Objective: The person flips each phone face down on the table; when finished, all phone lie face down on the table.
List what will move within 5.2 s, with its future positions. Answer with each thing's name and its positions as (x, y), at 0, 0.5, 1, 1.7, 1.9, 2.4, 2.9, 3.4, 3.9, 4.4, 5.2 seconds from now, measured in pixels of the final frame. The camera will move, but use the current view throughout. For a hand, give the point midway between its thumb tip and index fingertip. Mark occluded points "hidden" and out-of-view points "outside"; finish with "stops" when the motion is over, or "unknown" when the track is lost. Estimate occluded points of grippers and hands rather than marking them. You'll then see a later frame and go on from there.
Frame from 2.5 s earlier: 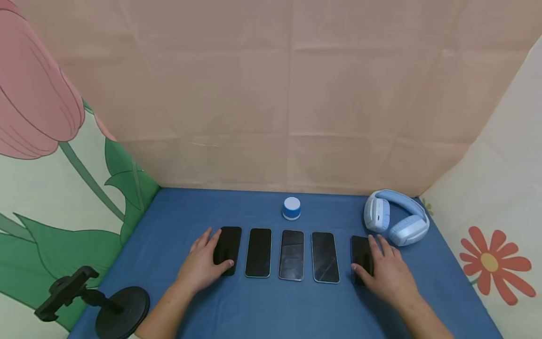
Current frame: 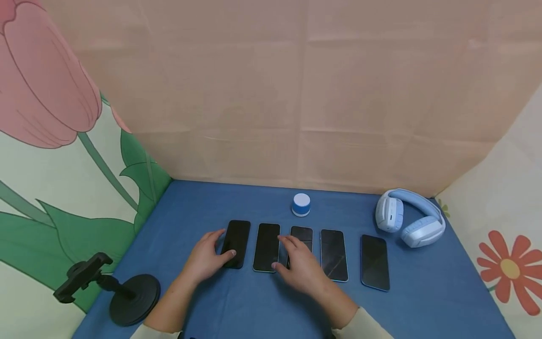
black phone: (235, 244) (235, 244) (235, 244) (235, 244) (236, 243) (235, 244) (234, 242) (234, 242) (238, 240) (244, 239) (249, 242)
left hand: (226, 241) (225, 243) (225, 247) (226, 248) (228, 248) (228, 245) (225, 240) (225, 234) (228, 233) (236, 232) (240, 229)
right hand: (272, 250) (260, 248) (248, 252) (237, 252) (237, 252) (236, 253) (235, 253) (235, 253) (233, 250) (238, 244) (247, 245)

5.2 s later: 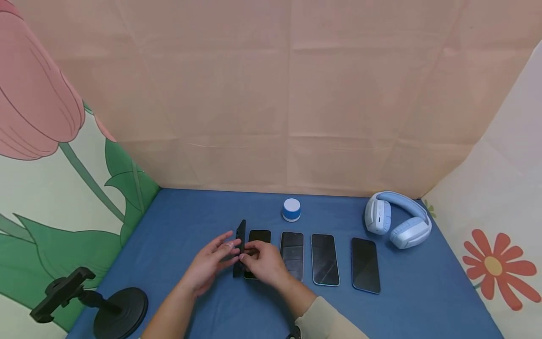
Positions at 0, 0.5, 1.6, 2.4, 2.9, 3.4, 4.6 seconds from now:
black phone: (240, 249) (241, 249) (235, 250) (225, 252) (221, 253) stops
left hand: (230, 236) (227, 241) (220, 245) (209, 249) (206, 251) (204, 251) (211, 247)
right hand: (238, 252) (243, 253) (239, 255) (231, 258) (225, 260) (223, 263) (231, 259)

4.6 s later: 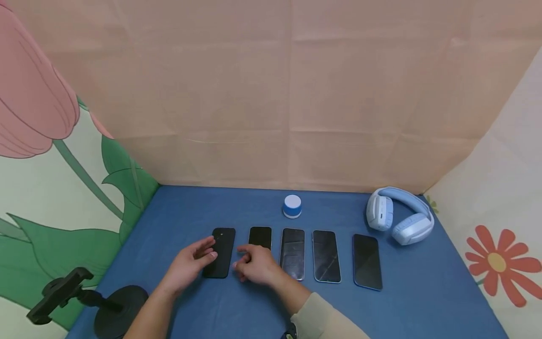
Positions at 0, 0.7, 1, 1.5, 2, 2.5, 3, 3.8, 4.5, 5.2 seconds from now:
left hand: (211, 245) (230, 246) (235, 246) (241, 248) (244, 248) (243, 247) (240, 245) (242, 241) (250, 239) (254, 240)
right hand: (231, 257) (248, 254) (253, 254) (260, 251) (263, 253) (264, 254) (262, 254) (254, 253) (256, 249) (263, 249)

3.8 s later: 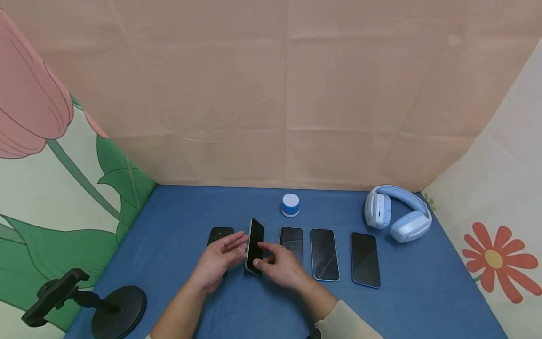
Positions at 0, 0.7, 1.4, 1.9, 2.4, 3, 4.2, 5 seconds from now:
pale green phone: (255, 247) (259, 246) (265, 246) (268, 246) (270, 247) (265, 248) (251, 250) (251, 251)
left hand: (240, 241) (248, 238) (252, 240) (251, 242) (251, 246) (248, 246) (233, 248) (235, 251)
right hand: (252, 253) (254, 248) (261, 248) (268, 248) (272, 249) (270, 251) (260, 256) (259, 262)

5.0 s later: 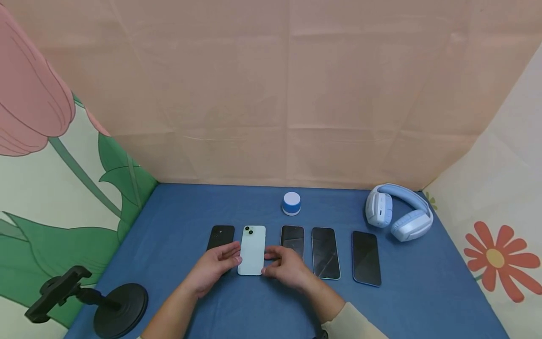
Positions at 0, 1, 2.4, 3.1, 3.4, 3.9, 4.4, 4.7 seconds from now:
left hand: (236, 250) (246, 249) (265, 254) (275, 256) stops
right hand: (260, 260) (274, 262) (298, 260) (299, 259) (298, 259) (299, 256) (297, 249) (293, 248)

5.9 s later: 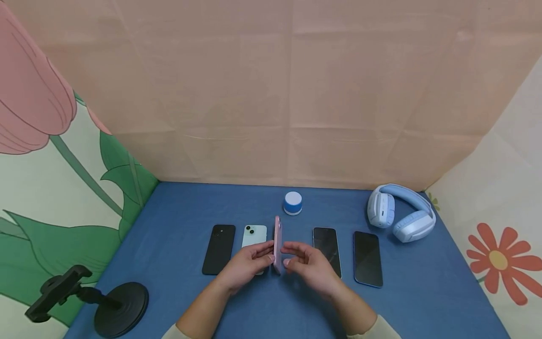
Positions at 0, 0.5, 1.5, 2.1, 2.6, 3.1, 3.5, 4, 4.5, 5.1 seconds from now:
left hand: (271, 249) (266, 248) (260, 251) (265, 251) (272, 253) stops
right hand: (280, 252) (280, 253) (275, 259) (281, 259) (286, 261) stops

